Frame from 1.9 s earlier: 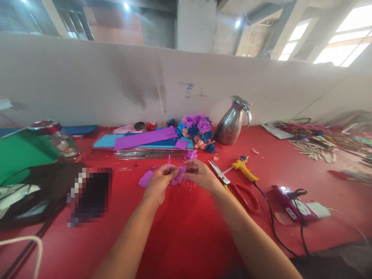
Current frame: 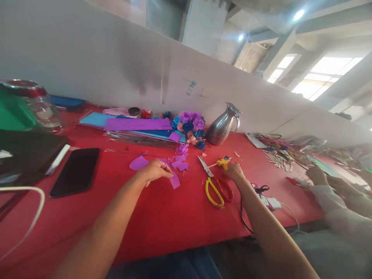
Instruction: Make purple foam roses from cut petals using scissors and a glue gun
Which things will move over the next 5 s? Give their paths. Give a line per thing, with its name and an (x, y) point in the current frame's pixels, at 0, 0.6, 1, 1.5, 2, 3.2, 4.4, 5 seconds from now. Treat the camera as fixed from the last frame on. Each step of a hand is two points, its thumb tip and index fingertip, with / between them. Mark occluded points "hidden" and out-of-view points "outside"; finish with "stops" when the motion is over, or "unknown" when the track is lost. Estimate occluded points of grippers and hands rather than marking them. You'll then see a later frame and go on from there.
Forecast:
yellow hot glue gun: (224, 163) (197, 184) (194, 186) (195, 186) hidden (201, 183) (226, 159) (226, 162)
wire stem with rolled purple bud: (171, 160) hidden hidden hidden hidden hidden (169, 155) (170, 152)
purple foam petal: (174, 181) (171, 183) (170, 181) (171, 184) (172, 182) (171, 184) (172, 170) (174, 166)
left hand: (174, 176)/(172, 175) (170, 180)/(170, 179) (170, 182)/(170, 179) (168, 184)/(170, 181) (168, 183)/(170, 180) (168, 183)/(170, 180) (171, 167)/(169, 167) (172, 167)/(170, 163)
right hand: (226, 170)/(226, 166) (195, 192)/(196, 196) (190, 196)/(192, 200) (191, 194)/(191, 196) unknown

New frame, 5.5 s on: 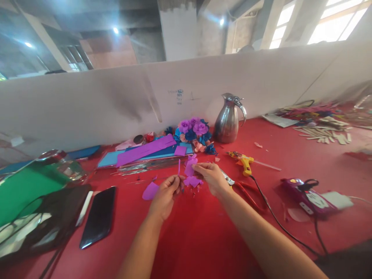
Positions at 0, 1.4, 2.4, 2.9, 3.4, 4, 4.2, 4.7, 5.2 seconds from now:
wire stem with rolled purple bud: (179, 167) (184, 172) (184, 173) (183, 174) (185, 177) (186, 179) (186, 179) (173, 170) (173, 171)
purple foam petal: (191, 168) (188, 171) (187, 172) (187, 173) (189, 177) (189, 179) (190, 179) (176, 168) (176, 169)
left hand: (183, 177)/(184, 181) (186, 179)/(183, 179) (186, 180)/(184, 179) (185, 179)/(184, 178) (187, 181)/(184, 180) (186, 183)/(186, 183) (187, 183)/(188, 185) (175, 175)/(175, 176) (177, 177)/(177, 176)
right hand: (192, 165)/(190, 170) (189, 168)/(187, 173) (189, 169)/(189, 173) (189, 170)/(190, 173) (188, 172)/(190, 176) (186, 176)/(187, 179) (186, 176)/(186, 179) (176, 189)/(176, 186) (181, 187)/(176, 188)

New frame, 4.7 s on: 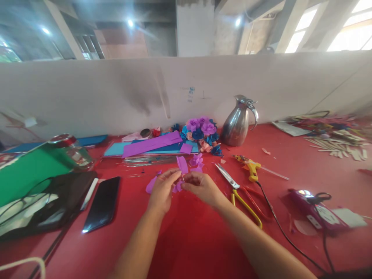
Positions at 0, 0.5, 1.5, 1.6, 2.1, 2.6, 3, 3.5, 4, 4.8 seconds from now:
wire stem with rolled purple bud: (180, 166) (180, 167) (180, 167) (180, 168) (180, 168) (180, 169) (180, 170) (178, 170) (180, 174) (184, 176)
left hand: (182, 171)/(181, 172) (184, 174)/(183, 173) (184, 176)/(182, 175) (185, 177)/(182, 177) (185, 177)/(183, 180) (185, 178)/(182, 178) (185, 180)/(183, 182) (186, 180)/(184, 183) (188, 181)/(179, 186) (189, 184)/(184, 183)
right hand: (182, 185)/(182, 183) (186, 184)/(181, 184) (183, 186)/(180, 188) (182, 187)/(180, 188) (182, 187)/(180, 190) (182, 188)/(179, 190) (181, 189)/(179, 192) (181, 190)/(180, 195) (183, 189)/(181, 195) (183, 189)/(184, 194)

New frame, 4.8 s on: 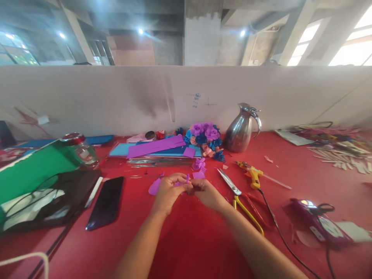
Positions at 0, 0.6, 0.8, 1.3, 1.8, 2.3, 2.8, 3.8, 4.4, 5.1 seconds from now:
wire stem with rolled purple bud: (188, 178) (189, 176) (188, 178) (188, 171) (191, 165) (192, 164) (193, 164) (176, 167) (159, 159) (176, 169)
left hand: (193, 186)/(188, 185) (193, 183)/(192, 182) (193, 183)/(190, 185) (192, 184)/(189, 176) (176, 172)/(172, 175) (184, 178)/(179, 178) (190, 180)/(187, 188) (185, 177)/(186, 180) (164, 166)/(162, 171) (172, 182)/(172, 181)
right hand: (186, 191)/(187, 196) (187, 189)/(184, 195) (187, 190)/(182, 195) (186, 188)/(184, 193) (188, 182)/(184, 185) (191, 179)/(191, 178) (194, 175)/(194, 176) (187, 184)/(188, 190) (199, 178)/(197, 181) (218, 172)/(213, 172)

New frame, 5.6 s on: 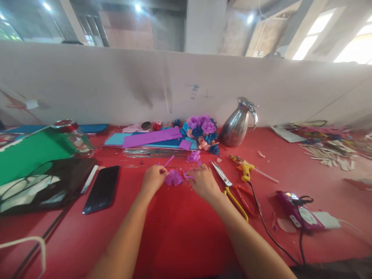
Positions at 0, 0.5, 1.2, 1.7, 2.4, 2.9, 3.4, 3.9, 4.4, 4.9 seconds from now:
yellow hot glue gun: (245, 168) (245, 168) (245, 168) (247, 167) (265, 163) (215, 206) (207, 207) (207, 205) (209, 204) (215, 203)
wire stem with rolled purple bud: (169, 161) (160, 154) (166, 156) (165, 156) (175, 165) hidden hidden hidden hidden hidden
purple foam petal: hidden (165, 169) (175, 175) (175, 177) (181, 189) (186, 197) stops
left hand: (166, 174)/(167, 176) (166, 165)/(162, 164) (181, 169)/(178, 167) (177, 172)/(172, 170) (181, 186)/(177, 184) (188, 193)/(184, 192) (187, 192)/(184, 191) (186, 196)/(185, 192) stops
right hand: (188, 178)/(185, 177) (179, 188)/(176, 184) (182, 178)/(182, 175) (243, 167)/(245, 167) (246, 172)/(254, 168) (212, 215)/(215, 224) (205, 214)/(211, 224) (204, 213)/(215, 225) (206, 212)/(215, 223) (211, 211)/(219, 224)

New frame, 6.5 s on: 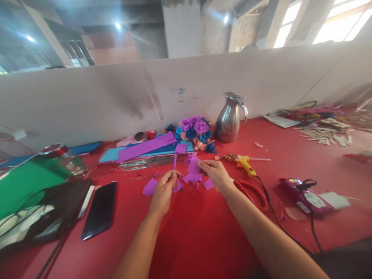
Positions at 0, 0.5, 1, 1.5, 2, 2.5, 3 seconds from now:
wire stem with rolled purple bud: (175, 162) (184, 164) (188, 168) (188, 169) (187, 170) (183, 169) (184, 171)
left hand: (177, 172)/(181, 177) (186, 176)/(183, 178) (191, 180)/(187, 180) (191, 181)/(187, 177) (191, 181)/(187, 177) (186, 179)/(184, 177) (186, 180)/(185, 178)
right hand: (197, 163)/(194, 168) (196, 162)/(195, 167) (195, 163)/(194, 170) (194, 163)/(193, 171) (193, 164)/(192, 171) (195, 165)/(194, 165) (188, 177)/(186, 176)

